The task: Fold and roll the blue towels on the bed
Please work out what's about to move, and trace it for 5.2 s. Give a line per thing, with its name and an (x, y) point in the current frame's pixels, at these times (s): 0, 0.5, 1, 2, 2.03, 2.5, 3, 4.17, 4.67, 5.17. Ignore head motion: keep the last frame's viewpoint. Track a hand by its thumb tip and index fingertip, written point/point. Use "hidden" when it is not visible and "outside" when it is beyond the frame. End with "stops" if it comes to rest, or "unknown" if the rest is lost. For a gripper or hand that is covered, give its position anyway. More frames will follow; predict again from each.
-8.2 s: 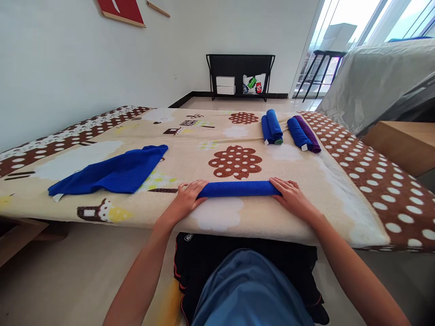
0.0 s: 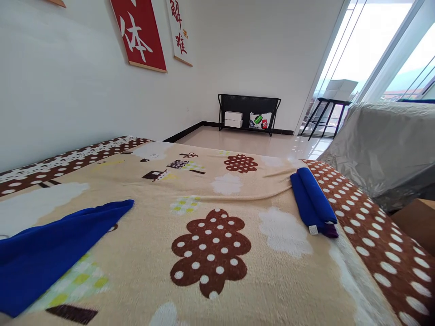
blue towel with white tag: (51, 252) (51, 252) (54, 261) (153, 312) (153, 314) (158, 303) (206, 316) hidden outside outside

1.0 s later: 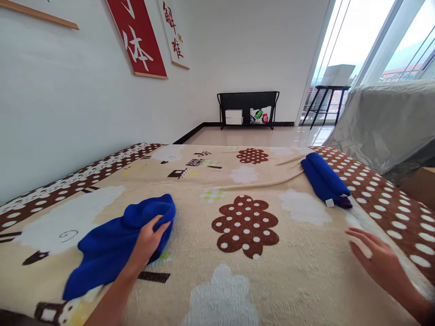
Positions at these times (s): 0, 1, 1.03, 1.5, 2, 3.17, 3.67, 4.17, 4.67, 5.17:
blue towel with white tag: (122, 243) (219, 263) (219, 265) (217, 262) (259, 263) hidden (259, 290) (257, 292) (254, 281) (251, 197)
left hand: (169, 222)/(169, 219) (289, 323)/(279, 299) (290, 324)/(280, 300) (268, 279)/(259, 273) (213, 252)/(220, 241) unknown
right hand: (333, 244)/(329, 237) (280, 290)/(289, 297) (282, 291)/(288, 298) (285, 281)/(280, 272) (332, 264)/(316, 252) unknown

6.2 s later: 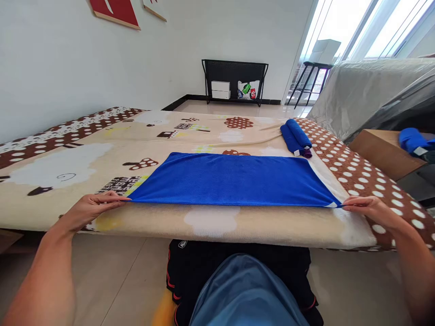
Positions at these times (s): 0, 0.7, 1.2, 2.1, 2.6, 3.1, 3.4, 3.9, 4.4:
left hand: (123, 202)/(130, 199) (117, 208)/(124, 205) (119, 214)/(127, 210) (235, 167)/(237, 160) (188, 162)/(183, 158) (226, 161)/(226, 156) (229, 165)/(227, 158) (191, 161)/(186, 157) (183, 161)/(177, 157)
right hand: (345, 209)/(342, 209) (353, 211)/(349, 211) (351, 216)/(346, 212) (238, 170)/(235, 164) (290, 167)/(291, 162) (252, 162)/(249, 157) (244, 170)/(246, 162) (298, 166)/(296, 162) (306, 167)/(306, 163)

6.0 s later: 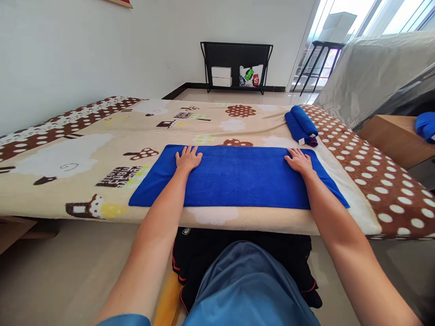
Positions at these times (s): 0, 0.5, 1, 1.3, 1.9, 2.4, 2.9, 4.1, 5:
left hand: (200, 153)/(197, 147) (188, 154)/(182, 147) (238, 170)/(240, 158) (196, 174)/(198, 162) (157, 182)/(163, 165) (240, 191)/(246, 175) (235, 193)/(240, 177) (139, 203)/(138, 186) (128, 204)/(125, 188)
right hand: (286, 156)/(288, 149) (301, 156)/(302, 150) (247, 168)/(244, 158) (293, 172)/(288, 162) (324, 180)/(320, 170) (250, 189)/(243, 177) (255, 192)/(247, 178) (340, 204)/(337, 191) (356, 202)/(353, 187)

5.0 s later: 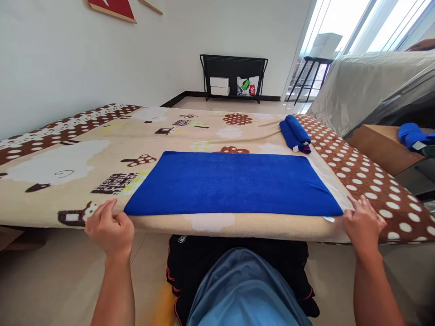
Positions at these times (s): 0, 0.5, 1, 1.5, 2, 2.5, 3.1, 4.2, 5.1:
left hand: (124, 211)/(121, 195) (236, 190)/(241, 178) (147, 201)/(152, 185) (194, 179)/(201, 161) (192, 178)/(196, 168) (205, 167)/(207, 158) (177, 160)/(175, 154) (233, 159)/(233, 155) (238, 154)/(237, 154)
right hand: (347, 207)/(344, 193) (247, 189)/(240, 180) (327, 200)/(322, 189) (281, 180)/(276, 169) (280, 177)/(274, 169) (272, 170)/(269, 163) (299, 162)/(300, 159) (240, 218)/(235, 215) (241, 212)/(236, 213)

